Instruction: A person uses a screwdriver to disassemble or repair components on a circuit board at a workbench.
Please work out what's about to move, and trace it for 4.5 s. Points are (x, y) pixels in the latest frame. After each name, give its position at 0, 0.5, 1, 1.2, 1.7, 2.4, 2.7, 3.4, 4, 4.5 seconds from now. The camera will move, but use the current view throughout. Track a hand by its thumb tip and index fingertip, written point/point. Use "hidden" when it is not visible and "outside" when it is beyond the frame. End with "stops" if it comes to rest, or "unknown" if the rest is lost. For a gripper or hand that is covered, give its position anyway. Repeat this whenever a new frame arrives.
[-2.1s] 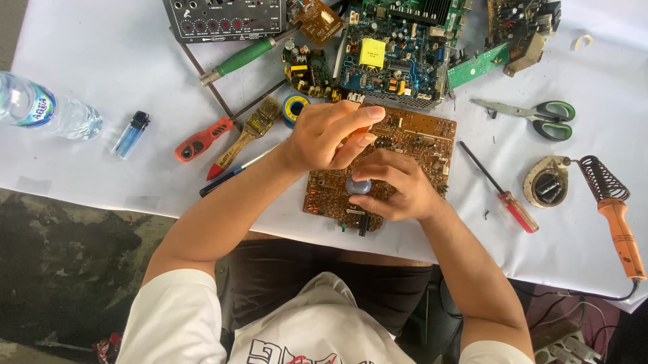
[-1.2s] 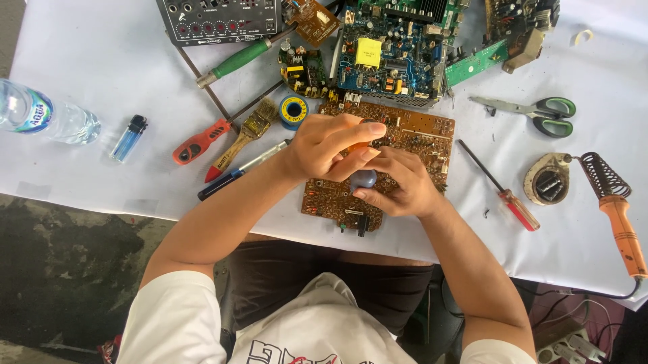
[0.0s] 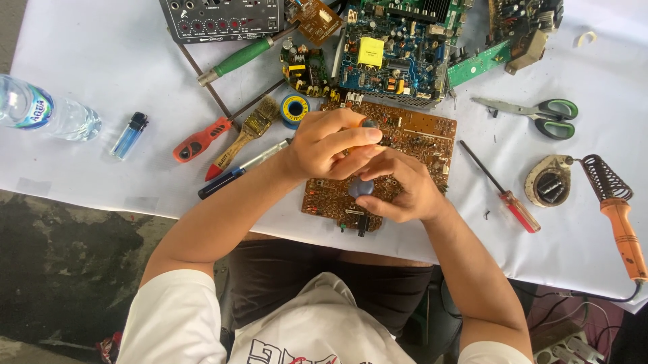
orange-handled screwdriver: (354, 145) (352, 145) (356, 142) (348, 149) (358, 148) (362, 140) (364, 139) (331, 120) (350, 138) (354, 141)
blue-gray-handled screwdriver: (360, 187) (358, 186) (357, 185) (363, 184) (361, 184) (361, 185) (360, 185) (376, 187) (365, 196) (360, 195)
left hand: (365, 147)/(379, 137) (371, 141)/(379, 130) (367, 143)/(377, 124) (374, 147)/(379, 131) (366, 159)/(378, 133) (372, 146)/(384, 122) (370, 143)/(388, 117) (340, 127)/(340, 98) (362, 138)/(372, 113) (376, 138)/(386, 109)
right hand: (362, 200)/(361, 176) (360, 201)/(362, 182) (367, 195)/(367, 183) (360, 191)/(362, 181) (366, 195)/(363, 178) (361, 195)/(360, 183) (361, 199)/(363, 184) (365, 200)/(367, 176) (353, 212)/(358, 185) (350, 210)/(358, 182)

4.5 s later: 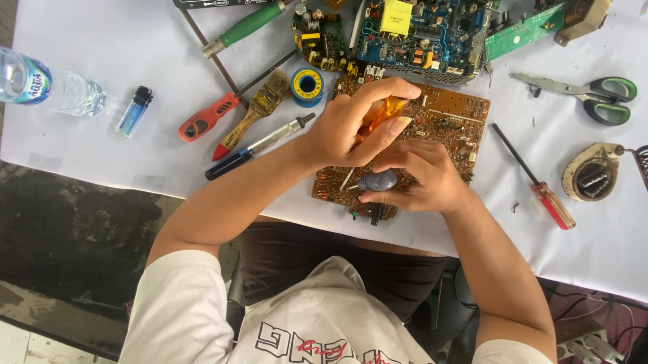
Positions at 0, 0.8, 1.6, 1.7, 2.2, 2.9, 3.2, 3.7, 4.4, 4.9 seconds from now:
orange-handled screwdriver: (373, 123) (361, 114) (361, 118) (363, 118) (360, 119) (332, 105) (340, 91) (343, 83) (346, 81) (354, 84)
blue-gray-handled screwdriver: (376, 182) (378, 180) (375, 182) (376, 181) (378, 180) (413, 148) (461, 108) (430, 115) (420, 117) (419, 112)
left hand: (398, 120)/(411, 87) (384, 109)/(391, 83) (383, 117)/(395, 89) (384, 119)/(396, 91) (380, 120)/(391, 93) (362, 108)/(370, 83) (354, 88)/(347, 63) (354, 89)/(346, 65) (362, 83)/(361, 56) (368, 83)/(368, 60)
right hand: (364, 198)/(374, 169) (357, 192)/(368, 173) (355, 193)/(359, 175) (355, 192)/(361, 174) (359, 193)/(364, 173) (391, 155)/(402, 137) (444, 103)/(455, 90) (411, 109)/(419, 98) (403, 117)/(412, 106) (404, 113)/(410, 95)

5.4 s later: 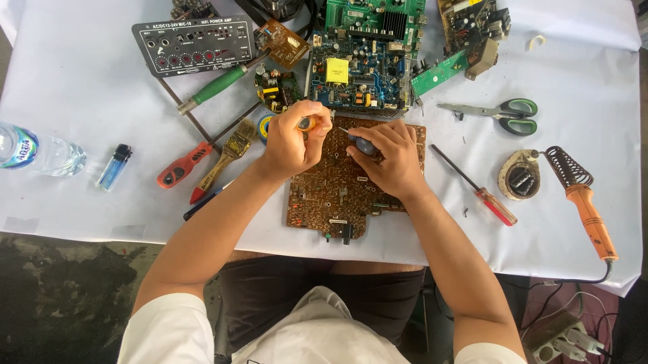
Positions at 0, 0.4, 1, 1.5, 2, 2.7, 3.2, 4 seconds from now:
orange-handled screwdriver: (311, 123) (308, 126) (341, 151) (345, 150) (344, 150) (348, 160) (348, 157) (353, 152)
blue-gray-handled screwdriver: (364, 145) (370, 143) (433, 128) (417, 133) (414, 137) (420, 142) stops
left hand: (321, 122)/(321, 107) (320, 125)/(318, 108) (348, 159)/(343, 145) (349, 157)/(347, 140) (350, 155)/(347, 141) (353, 166)/(352, 155) (352, 164)/(352, 150) (357, 160)/(353, 142)
right hand: (350, 145)/(350, 129) (358, 144)/(356, 131) (423, 128)/(419, 126) (407, 136)/(404, 131) (403, 142)/(401, 136) (410, 149)/(407, 144) (411, 150)/(408, 145) (417, 146)/(412, 142)

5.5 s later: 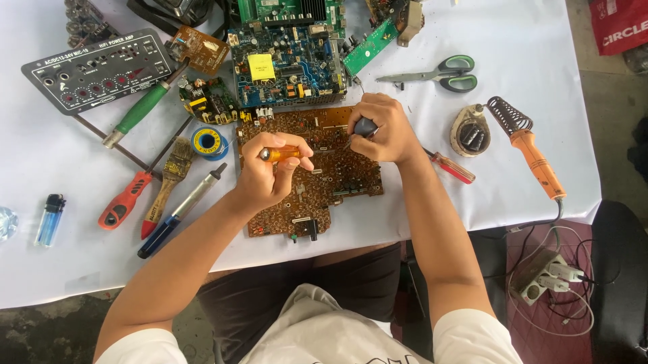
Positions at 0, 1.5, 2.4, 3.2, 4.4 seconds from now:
orange-handled screwdriver: (290, 154) (301, 157) (307, 161) (311, 170) (281, 148)
left hand: (295, 159)/(284, 143) (303, 164)/(292, 146) (311, 170)/(303, 150) (312, 178)/(307, 161) (279, 154)/(271, 137)
right hand: (353, 139)/(351, 135) (362, 143)/(355, 142) (370, 135)/(364, 136) (371, 149)/(364, 148) (360, 137)/(354, 131)

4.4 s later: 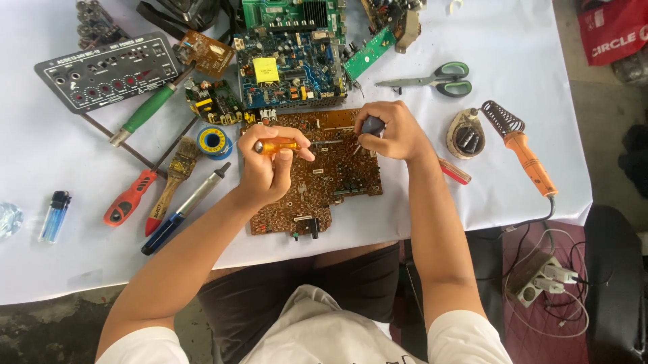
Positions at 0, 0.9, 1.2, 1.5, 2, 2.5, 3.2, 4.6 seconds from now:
orange-handled screwdriver: (288, 146) (287, 143) (286, 144) (284, 144) (284, 145) (267, 143) (264, 143) (273, 140)
blue-gray-handled screwdriver: (371, 128) (361, 134) (361, 136) (360, 136) (356, 138) (350, 147) (340, 149) (340, 139)
left hand: (286, 152)/(278, 135) (288, 150)/(280, 131) (287, 151)/(279, 132) (285, 151)/(277, 132) (285, 151)/(277, 132) (271, 148)/(260, 120) (272, 146)/(257, 118) (288, 143)/(270, 110)
right hand: (363, 137)/(356, 132) (352, 141)/(347, 135) (351, 143)/(345, 138) (349, 144)/(345, 138) (344, 147)/(340, 141) (339, 156)/(334, 150) (327, 158)/(325, 150) (327, 139)/(325, 131)

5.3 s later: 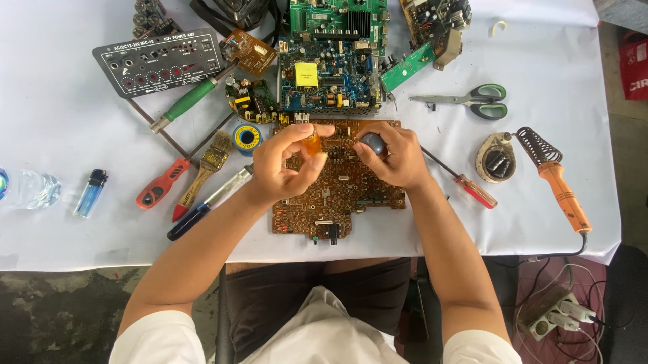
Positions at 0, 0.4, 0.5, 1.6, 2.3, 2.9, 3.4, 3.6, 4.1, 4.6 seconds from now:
orange-handled screwdriver: (313, 145) (314, 147) (316, 151) (320, 158) (313, 151) (319, 147) (321, 150) (321, 149) (373, 302) (387, 312)
left hand: (321, 159)/(312, 128) (325, 155)/(322, 131) (328, 155)/(327, 133) (332, 166)/(325, 145) (324, 161)/(316, 142) (329, 160)/(312, 130) (327, 163)/(321, 138) (328, 160)/(321, 137) outside/(384, 281) outside/(406, 304)
right hand: (355, 141)/(355, 132) (361, 140)/(359, 130) (361, 140)/(360, 130) (368, 144)/(353, 127) (360, 148)/(366, 138) (346, 153)/(349, 132) (353, 149)/(354, 132) stops

